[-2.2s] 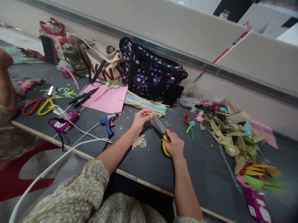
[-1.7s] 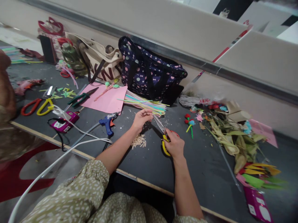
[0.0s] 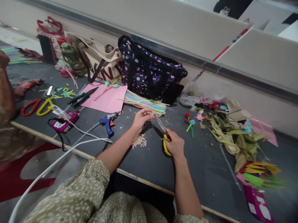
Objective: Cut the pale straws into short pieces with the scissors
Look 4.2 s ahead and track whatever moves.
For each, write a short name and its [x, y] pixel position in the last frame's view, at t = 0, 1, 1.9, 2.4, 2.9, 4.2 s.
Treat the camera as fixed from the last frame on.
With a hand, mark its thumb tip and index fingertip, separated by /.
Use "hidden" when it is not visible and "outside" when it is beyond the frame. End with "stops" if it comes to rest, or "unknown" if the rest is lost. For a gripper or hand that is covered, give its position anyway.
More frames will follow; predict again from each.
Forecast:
scissors with yellow and red handles: [165, 133] [165, 134] [165, 133] [167, 133] [172, 131] [179, 128]
left hand: [153, 116]/[152, 111] [154, 116]/[153, 112] [153, 115]/[152, 112] [152, 114]/[151, 112] [150, 110]/[156, 115] [165, 137]/[164, 137]
right hand: [165, 137]/[165, 130] [166, 137]/[165, 129] [165, 138]/[164, 129] [167, 137]/[166, 128] [172, 136]/[173, 127] [177, 134]/[179, 126]

